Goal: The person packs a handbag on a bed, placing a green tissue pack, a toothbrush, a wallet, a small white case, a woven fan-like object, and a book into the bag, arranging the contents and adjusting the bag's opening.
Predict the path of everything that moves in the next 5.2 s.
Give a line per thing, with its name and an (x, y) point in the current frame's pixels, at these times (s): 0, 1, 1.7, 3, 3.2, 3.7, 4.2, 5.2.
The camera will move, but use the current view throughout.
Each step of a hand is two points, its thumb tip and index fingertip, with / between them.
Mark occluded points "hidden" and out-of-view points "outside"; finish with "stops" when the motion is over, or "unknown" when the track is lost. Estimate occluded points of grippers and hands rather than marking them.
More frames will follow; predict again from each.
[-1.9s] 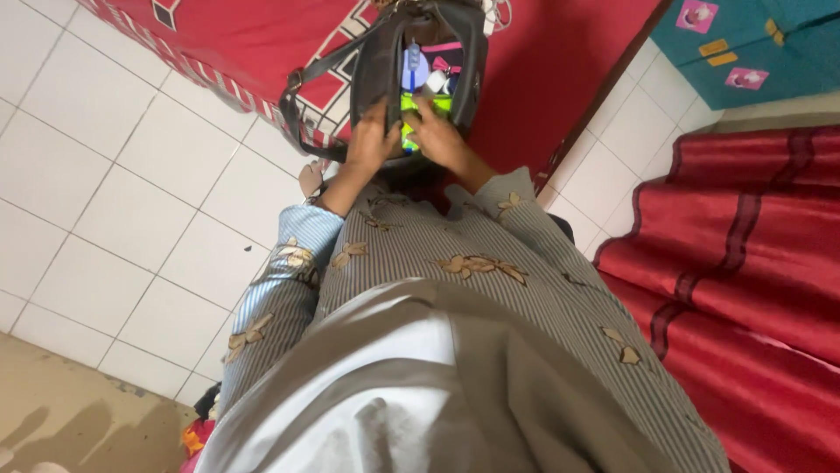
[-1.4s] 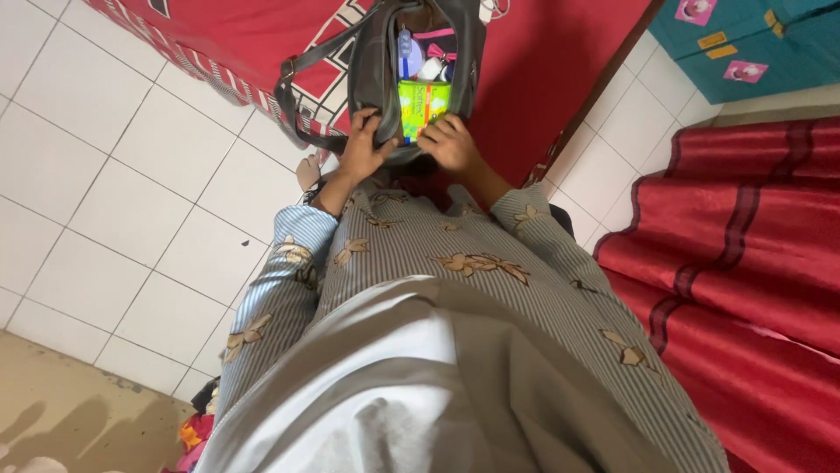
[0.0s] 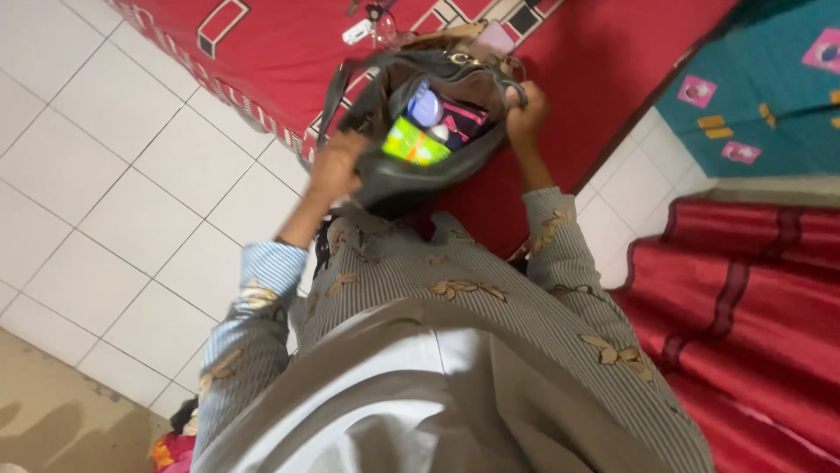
dark grey leather handbag: (427, 131) (402, 129) (408, 130) (398, 143) (394, 149) (414, 128) (396, 112) (398, 69)
green tissue pack: (415, 143) (415, 143) (406, 130) (403, 129) (398, 137) (409, 118) stops
left hand: (357, 172)/(368, 141) (320, 129)/(337, 99) (405, 184)/(411, 161) (398, 155)/(413, 136) (393, 160)/(403, 148) (410, 156)/(414, 149) (379, 150)/(394, 133) (384, 75)/(385, 38)
right hand: (512, 90)/(518, 92) (502, 109)/(504, 98) (482, 119)/(475, 102) (449, 141)/(455, 141) (443, 148)/(446, 147) (492, 92)/(496, 93) (443, 92)/(434, 82) (443, 74)/(421, 56)

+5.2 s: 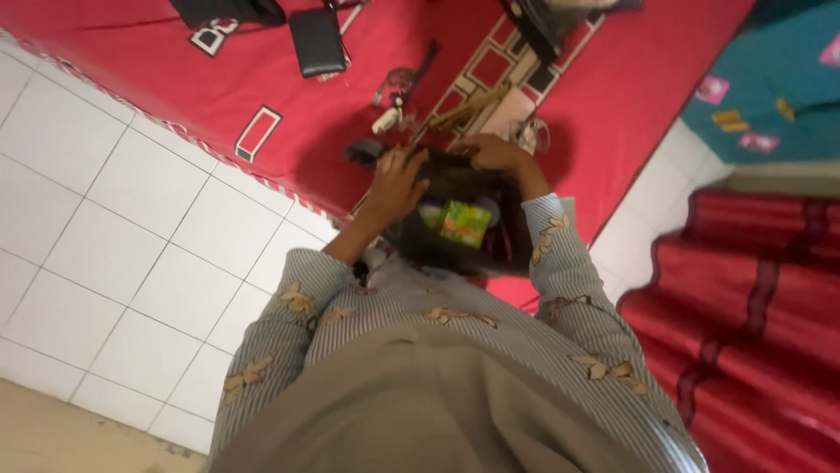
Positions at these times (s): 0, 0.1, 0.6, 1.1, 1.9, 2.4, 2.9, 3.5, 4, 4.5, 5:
dark grey leather handbag: (457, 217) (454, 215) (435, 196) (530, 302) stops
batik folding hand fan: (470, 106) (470, 106) (454, 107) (455, 82) (416, 232) (523, 283) (553, 286) (538, 298) (514, 296) (528, 346) (527, 325)
left hand: (425, 184)/(424, 152) (421, 180)/(418, 147) (411, 167)/(412, 132) (432, 155)/(415, 114) (419, 252)/(423, 238) (463, 293)/(466, 281) (485, 288)/(484, 281) (474, 312)/(465, 315) (466, 311)/(461, 303) (469, 335)/(471, 319) (469, 327)/(470, 327)
right hand: (478, 165)/(455, 150) (465, 143)/(449, 136) (436, 116)/(433, 108) (444, 103)/(450, 77) (433, 276)/(432, 261) (518, 319)/(519, 308) (557, 328)/(558, 332) (544, 349)/(557, 338) (531, 337)/(528, 331) (547, 359)/(537, 332) (535, 355)/(531, 332)

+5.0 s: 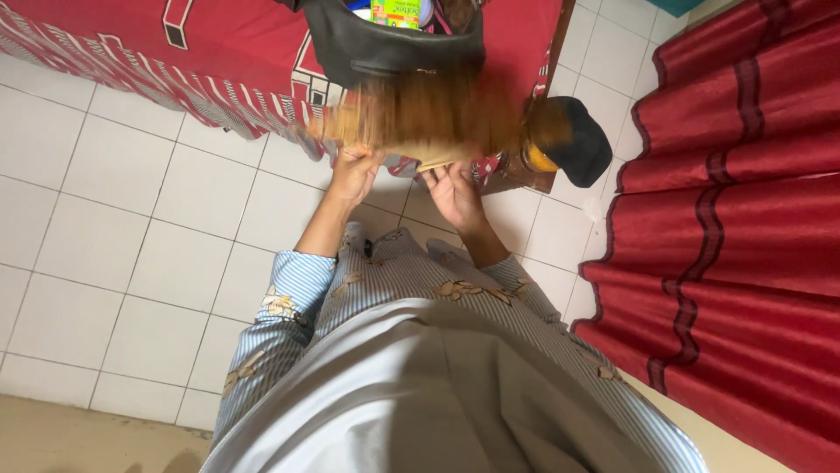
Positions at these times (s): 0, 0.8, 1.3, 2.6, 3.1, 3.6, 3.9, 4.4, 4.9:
batik folding hand fan: (433, 121) (419, 98) (421, 113) (385, 131) (370, 141) (366, 145) (362, 147) (360, 148) (352, 140)
left hand: (384, 150)/(383, 147) (386, 140)/(389, 131) (404, 144)/(407, 157) (389, 155)/(383, 131) (386, 159)/(382, 133) (386, 160)/(379, 148) (380, 164)/(373, 147) (381, 161)/(373, 148) (358, 150)/(355, 140)
right hand: (459, 165)/(451, 145) (443, 155)/(438, 140) (426, 160)/(425, 154) (407, 171)/(404, 149) (400, 175)/(402, 154) (405, 174)/(404, 159) (399, 177)/(399, 157) (397, 166)/(396, 148) (383, 164)/(383, 148)

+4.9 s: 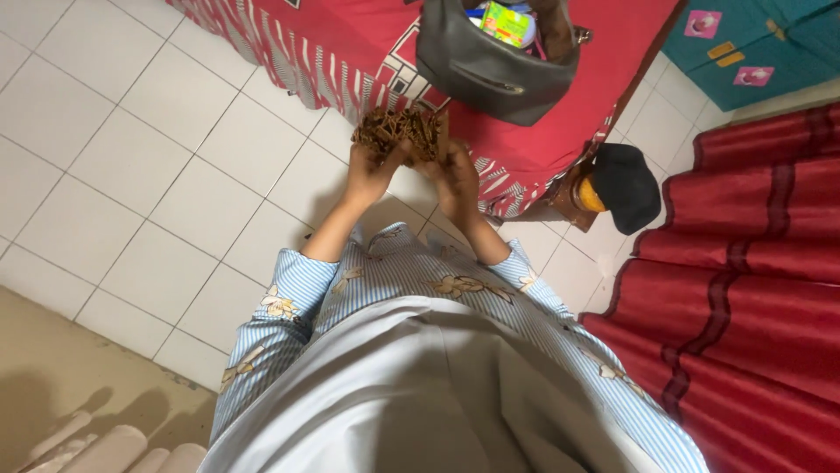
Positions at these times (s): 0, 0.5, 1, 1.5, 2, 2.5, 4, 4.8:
batik folding hand fan: (404, 134) (392, 141) (384, 171) (322, 166) (322, 157) (367, 117) (463, 26) outside
left hand: (407, 144)/(407, 135) (389, 149)/(401, 122) (390, 186)/(397, 154) (345, 176)/(347, 160) (335, 163)/(335, 146) (365, 113)/(361, 89) (471, 13)/outside outside
right hand: (427, 163)/(431, 148) (407, 169)/(416, 151) (397, 182)/(395, 159) (356, 176)/(350, 166) (363, 172)/(363, 156) (420, 139)/(410, 131) (478, 88)/(480, 67) (536, 17)/outside

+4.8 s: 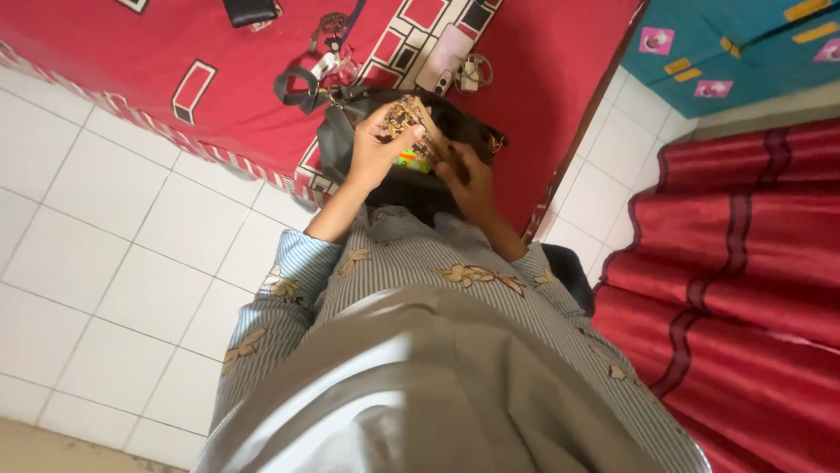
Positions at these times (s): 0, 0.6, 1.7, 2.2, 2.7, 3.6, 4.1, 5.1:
batik folding hand fan: (415, 129) (458, 172) (446, 197) (450, 154) (423, 154) (388, 156) (377, 148) (415, 176)
left hand: (419, 130)/(417, 104) (423, 136)/(420, 125) (439, 168)/(445, 129) (379, 104)/(394, 62) (360, 129)/(365, 99) (361, 116)/(351, 103) (360, 121)/(355, 101) (358, 131)/(355, 109)
right hand: (442, 165)/(447, 148) (456, 165)/(451, 150) (442, 171)/(442, 157) (467, 136)/(469, 120) (452, 158)/(454, 146) (434, 154)/(422, 141) (412, 151)/(403, 130) (464, 159)/(475, 148)

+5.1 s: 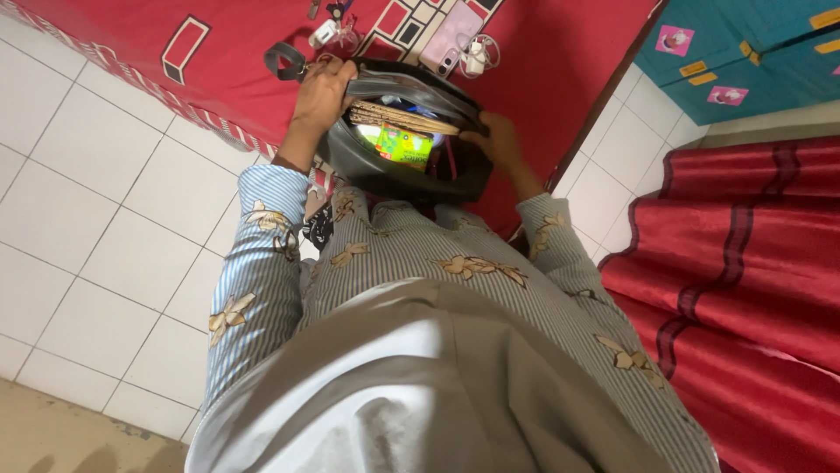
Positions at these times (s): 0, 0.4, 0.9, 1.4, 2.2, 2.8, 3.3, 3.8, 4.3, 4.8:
dark grey leather handbag: (404, 134) (405, 133) (399, 137) (406, 145) (415, 161) (431, 158) (444, 151) (442, 157) (450, 161) (502, 159)
left hand: (355, 98)/(352, 74) (341, 106)/(352, 71) (338, 120)/(345, 85) (342, 110)/(352, 84) (371, 165)/(388, 136) (362, 167)/(385, 131) (368, 155)/(394, 120) (365, 165)/(392, 129) (358, 142)/(377, 138) (357, 101)/(370, 85)
right hand: (462, 137)/(475, 127) (479, 133)/(481, 126) (481, 137)/(481, 127) (474, 150)/(458, 131) (424, 164)/(421, 141) (417, 178)/(427, 141) (428, 177)/(437, 137) (424, 171)/(436, 142) (432, 145)/(435, 134) (400, 106)/(405, 101)

